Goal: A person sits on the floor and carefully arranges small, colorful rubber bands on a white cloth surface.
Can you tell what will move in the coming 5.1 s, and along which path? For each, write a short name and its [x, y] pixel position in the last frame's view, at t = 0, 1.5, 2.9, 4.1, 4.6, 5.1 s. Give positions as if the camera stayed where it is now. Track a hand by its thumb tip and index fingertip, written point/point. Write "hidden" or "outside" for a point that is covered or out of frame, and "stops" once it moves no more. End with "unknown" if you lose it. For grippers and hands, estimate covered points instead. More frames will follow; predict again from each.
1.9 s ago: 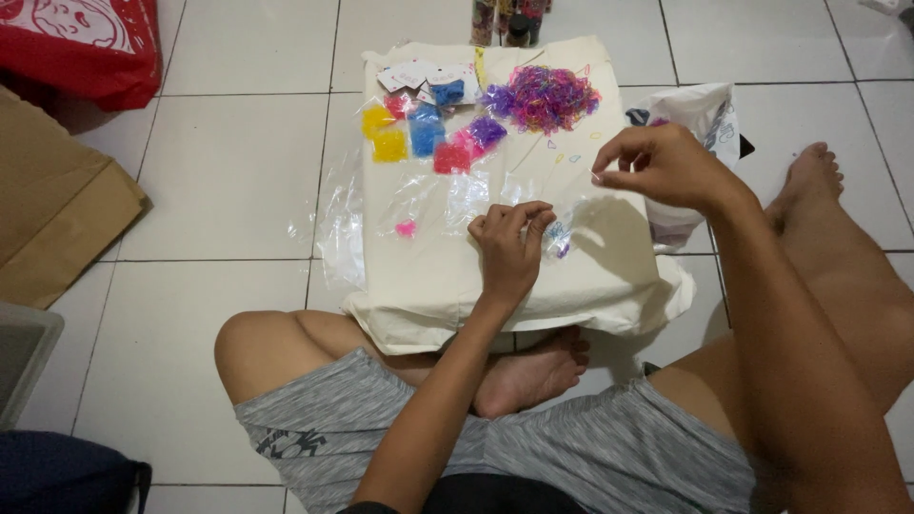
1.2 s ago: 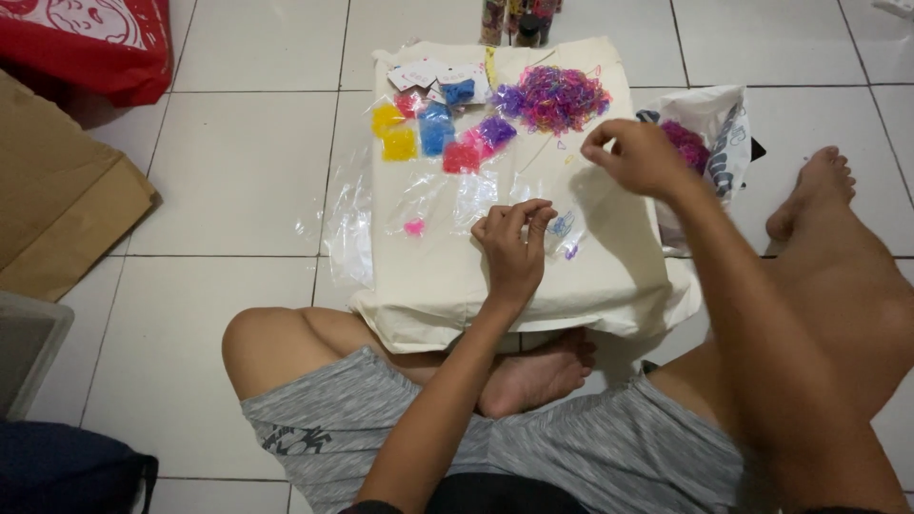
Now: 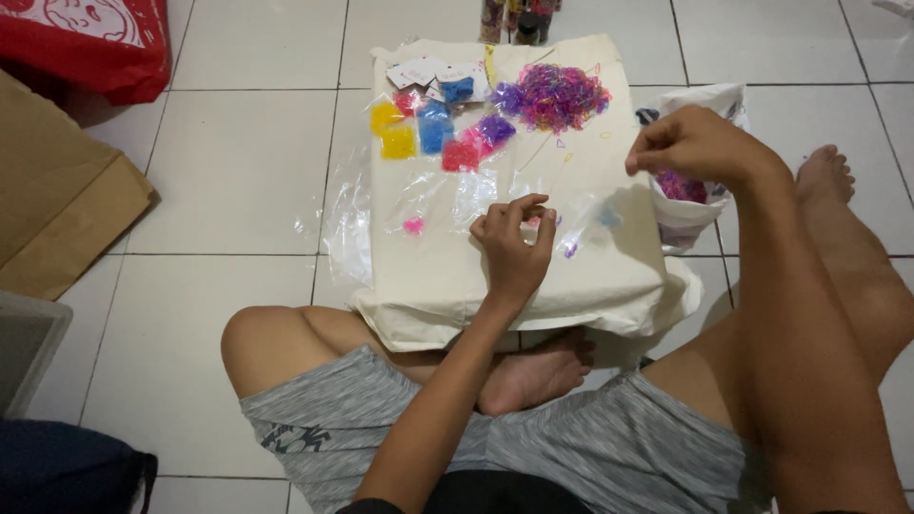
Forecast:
small clear bag of blue rubber bands: [608, 216] [610, 238] stops
small clear bag of purple rubber bands: [570, 248] hidden [534, 228] [575, 219] [568, 252] [568, 252]
left hand: [552, 213]/[546, 197] [559, 227]/[540, 206] [531, 199]/[523, 197] [575, 221]/[549, 196] [489, 210]/[465, 195] [481, 214]/[454, 199]
right hand: [633, 169]/[633, 167] [573, 156]/[571, 151] [581, 178]/[579, 176] [599, 154]/[592, 157] [577, 166]/[570, 159] [570, 154]/[568, 151]

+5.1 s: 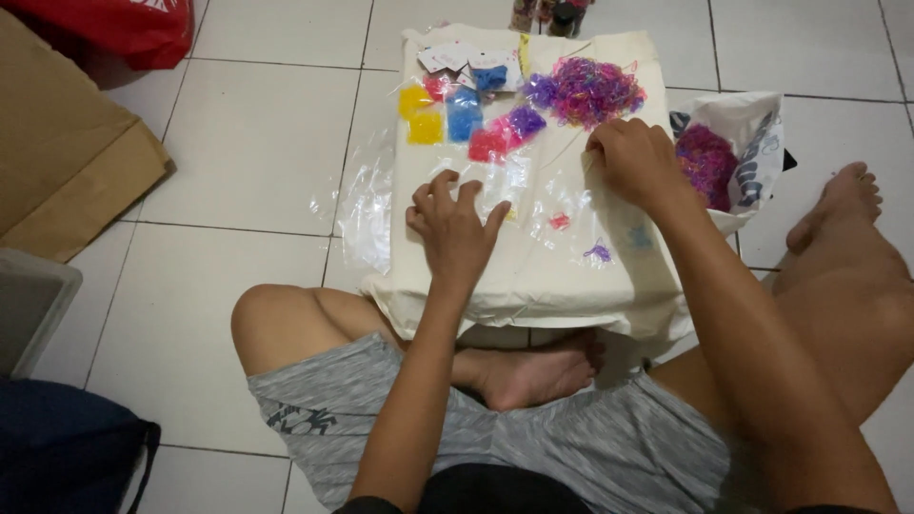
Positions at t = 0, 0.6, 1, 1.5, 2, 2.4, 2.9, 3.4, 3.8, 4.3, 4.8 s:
small clear bag of yellow rubber bands: [510, 216] [503, 219] [499, 226] [512, 234] [512, 238] [517, 239] [521, 242] [520, 244] [519, 244] [510, 242] [510, 242]
left hand: [506, 206]/[480, 190] [498, 198]/[487, 190] [496, 196]/[490, 195] [517, 214]/[504, 197] [516, 214]/[505, 202] [516, 214]/[507, 206] [515, 209]/[508, 204] [515, 210]/[508, 204] [514, 211]/[508, 202] [505, 205]/[492, 195] [503, 208]/[492, 197]
right hand: [599, 152]/[597, 149] [547, 174]/[543, 171] [543, 176]/[539, 175] [534, 188]/[532, 184] [541, 196]/[535, 192] [537, 193]/[532, 190] [542, 180]/[535, 181] [551, 173]/[546, 174] [544, 181]/[541, 178] [603, 134]/[643, 100] [599, 139]/[630, 107]

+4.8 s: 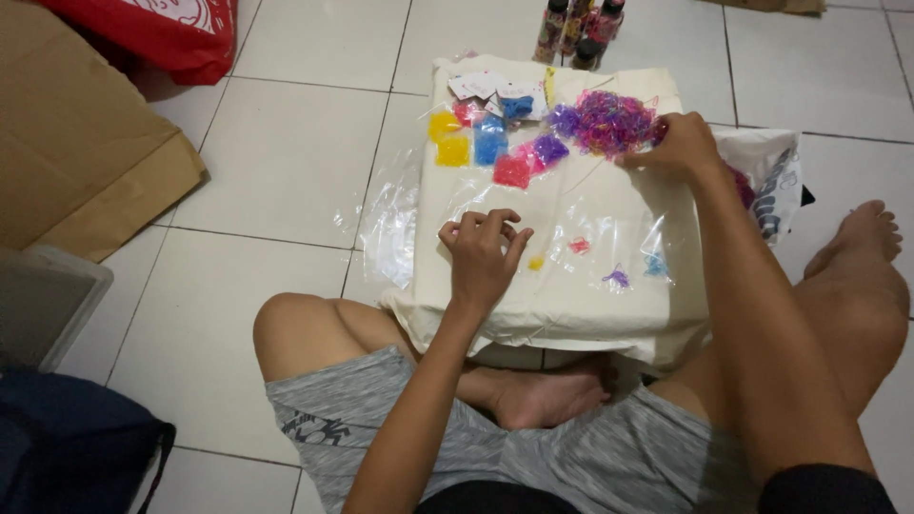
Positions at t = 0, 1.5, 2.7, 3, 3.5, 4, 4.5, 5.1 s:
right hand: [621, 166]/[652, 136] [647, 185]/[646, 172] [629, 186]/[622, 177] [611, 193]/[611, 188] [579, 214]/[575, 213] [597, 187]/[591, 171] [652, 174]/[651, 162] [665, 178]/[663, 172]

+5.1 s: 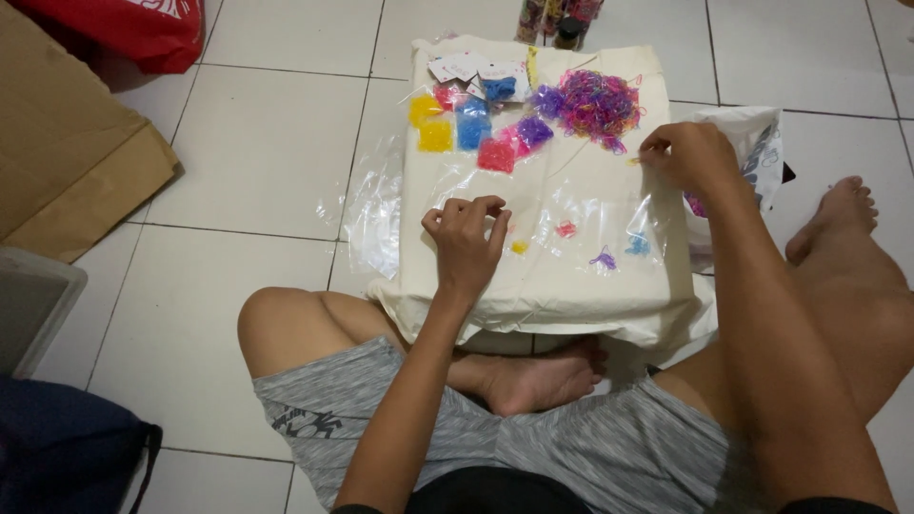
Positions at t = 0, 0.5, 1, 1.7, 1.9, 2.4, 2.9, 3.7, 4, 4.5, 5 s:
right hand: [650, 156]/[648, 151] [649, 159]/[649, 154] [643, 162]/[643, 156] [583, 163]/[579, 164] [566, 180]/[566, 180] [561, 191]/[560, 192] [561, 190]/[557, 194] [624, 148]/[615, 139] [646, 169]/[645, 160] [604, 161]/[601, 156] [551, 188]/[548, 187]

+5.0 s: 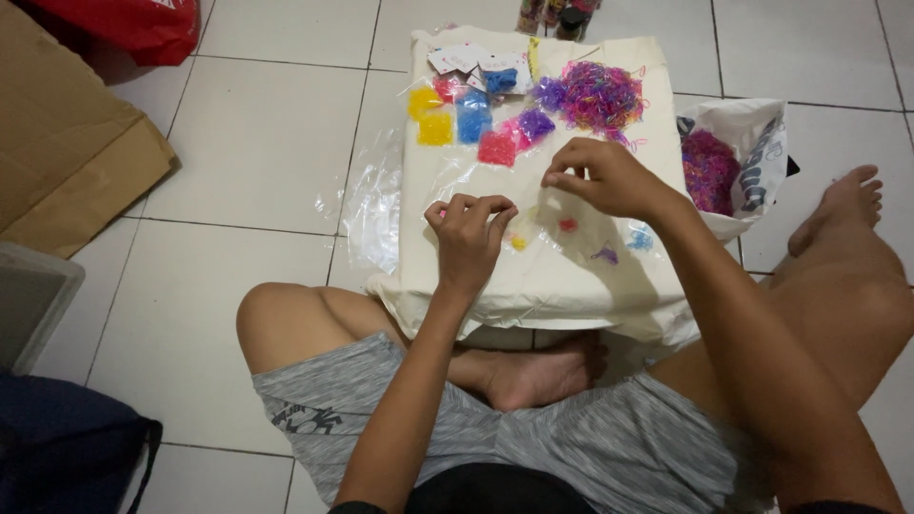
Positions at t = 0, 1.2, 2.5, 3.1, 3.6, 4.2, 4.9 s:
small clear bag of purple rubber bands: [607, 256] [607, 256] [607, 256] [596, 266] [587, 265] [585, 262] [595, 241]
left hand: [514, 208]/[509, 206] [503, 207]/[497, 197] [588, 252]/[558, 225] [583, 255]/[576, 247] [584, 247]/[571, 236] [585, 247]/[570, 235] [559, 402]/[548, 343]
right hand: [553, 182]/[550, 182] [645, 155]/[645, 148] [616, 204]/[615, 202] [619, 209]/[621, 215] [621, 210]/[617, 207] [618, 210]/[614, 212] [631, 194]/[629, 203]

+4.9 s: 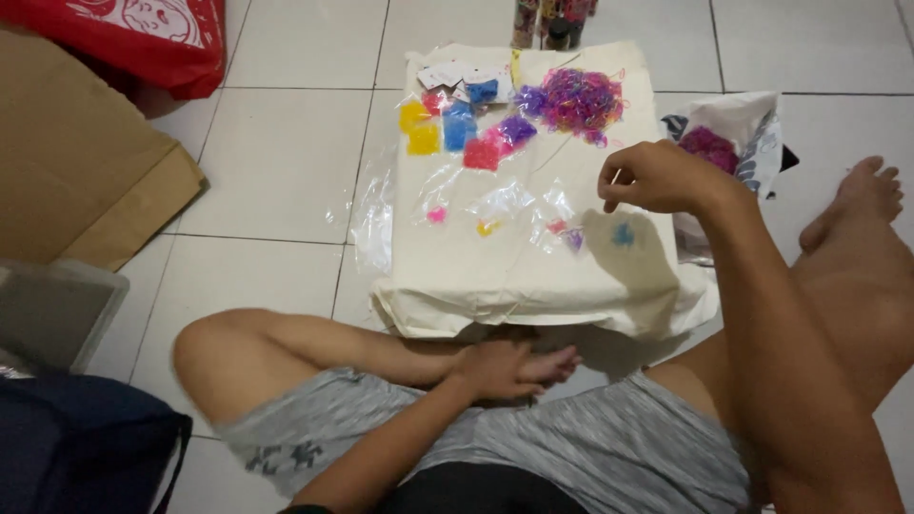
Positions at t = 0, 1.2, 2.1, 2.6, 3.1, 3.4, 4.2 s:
left hand: [553, 401]/[545, 344] [260, 267]/[172, 215] [541, 261]/[543, 208] [498, 205]/[490, 171] [452, 222]/[436, 187] [420, 229]/[408, 198] [433, 213]/[413, 203]
right hand: [608, 193]/[608, 202] [609, 186]/[609, 185] [600, 190]/[594, 194] [607, 181]/[606, 185] [617, 155]/[624, 144] [625, 158]/[625, 154] [617, 160]/[622, 162]

